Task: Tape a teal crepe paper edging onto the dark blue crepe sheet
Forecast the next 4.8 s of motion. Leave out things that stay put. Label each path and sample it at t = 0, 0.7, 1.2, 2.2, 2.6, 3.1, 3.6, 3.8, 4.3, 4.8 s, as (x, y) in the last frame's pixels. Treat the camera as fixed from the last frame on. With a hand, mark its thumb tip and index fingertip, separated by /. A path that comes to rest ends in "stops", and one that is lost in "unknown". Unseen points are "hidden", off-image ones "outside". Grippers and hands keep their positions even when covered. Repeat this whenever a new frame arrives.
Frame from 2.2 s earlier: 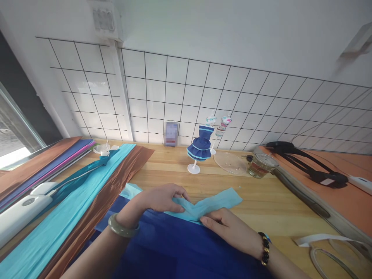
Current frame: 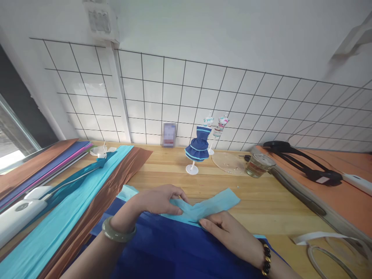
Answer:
left hand: (181, 214)/(189, 206) (180, 215)/(189, 206) (181, 214)/(190, 206) (181, 214)/(182, 212) (182, 213)/(176, 212) (181, 215)/(175, 214) (180, 223)/(176, 214) (179, 220)/(177, 216) (179, 213)/(171, 211) (180, 214)/(174, 212)
right hand: (200, 220)/(219, 233) (200, 221)/(220, 234) (200, 222)/(220, 235) (199, 219)/(216, 234) (199, 223)/(218, 238) (201, 221)/(218, 236) (197, 223)/(212, 238) (194, 222)/(210, 238) (199, 220)/(216, 232) (198, 225)/(203, 233)

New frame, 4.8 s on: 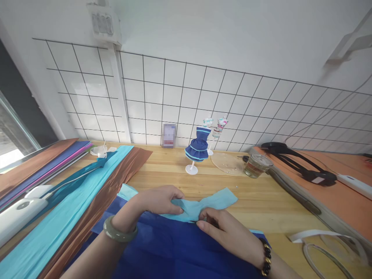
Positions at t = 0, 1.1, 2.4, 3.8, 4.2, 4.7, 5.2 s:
left hand: (180, 212)/(174, 210) (181, 213)/(174, 209) (184, 216)/(180, 213) (177, 220)/(184, 207) stops
right hand: (198, 223)/(203, 231) (191, 218)/(206, 231) stops

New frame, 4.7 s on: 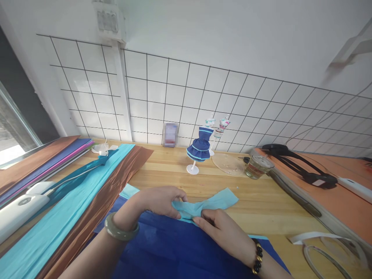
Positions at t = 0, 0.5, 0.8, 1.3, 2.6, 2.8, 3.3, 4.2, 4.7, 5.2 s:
dark blue crepe paper sheet: (176, 251) (176, 251) (175, 251) (177, 249) (193, 253) (195, 251) (193, 248) (178, 231) (170, 220) (163, 222)
teal crepe paper strip: (192, 209) (193, 209) (192, 209) (191, 207) (210, 234) (211, 226) (208, 225) (204, 205) (197, 202) (207, 201)
small dark thread snips: hidden hidden hidden (205, 217) (243, 243) (251, 235) (213, 222) (216, 200) (202, 188) (175, 188)
left hand: (179, 220)/(186, 205) (179, 220)/(186, 205) (179, 220)/(186, 207) (176, 220)/(186, 202) (166, 224)/(166, 218) (165, 219)/(163, 216) (166, 214)/(167, 207) (154, 193)/(157, 173) (158, 189)/(159, 170) (156, 187)/(158, 171)
right hand: (194, 217)/(210, 230) (194, 217)/(210, 229) (194, 218)/(211, 230) (195, 215)/(212, 228) (239, 246)/(238, 250) (245, 238)/(251, 247) (211, 239)/(211, 224) (214, 208)/(216, 208) (200, 195)/(201, 194) (175, 195)/(175, 196)

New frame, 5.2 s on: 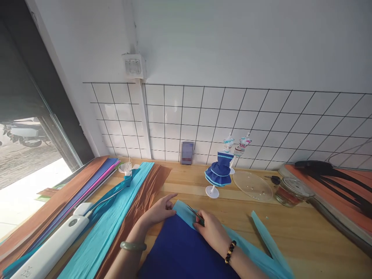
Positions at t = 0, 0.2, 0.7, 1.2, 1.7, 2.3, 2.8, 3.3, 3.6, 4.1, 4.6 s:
dark blue crepe paper sheet: (186, 254) (187, 257) (189, 262) (190, 265) (194, 265) (210, 271) (220, 274) (222, 271) (222, 271) (226, 271) (229, 268)
teal crepe paper strip: (232, 236) (234, 238) (235, 239) (236, 242) (243, 246) (239, 245) (239, 244) (238, 244) (238, 244) (240, 241) (244, 238)
small dark thread snips: (196, 215) (196, 217) (198, 218) (197, 218) (212, 225) (217, 277) outside outside outside outside (286, 255)
left hand: (178, 215)/(178, 194) (181, 220)/(182, 196) (179, 221)/(186, 204) (184, 222)/(180, 196) (181, 219)/(180, 198) (181, 216)/(181, 197) (185, 213)/(181, 195) (189, 213)/(186, 212) (191, 216)/(187, 221) (198, 216)/(195, 219) (198, 211)/(195, 209)
right hand: (197, 224)/(197, 225) (197, 225)/(197, 225) (197, 228)/(197, 227) (197, 227)/(197, 226) (211, 228)/(207, 233) (217, 272)/(212, 271) outside/(228, 278) outside outside outside/(232, 278) (268, 254)/(281, 265)

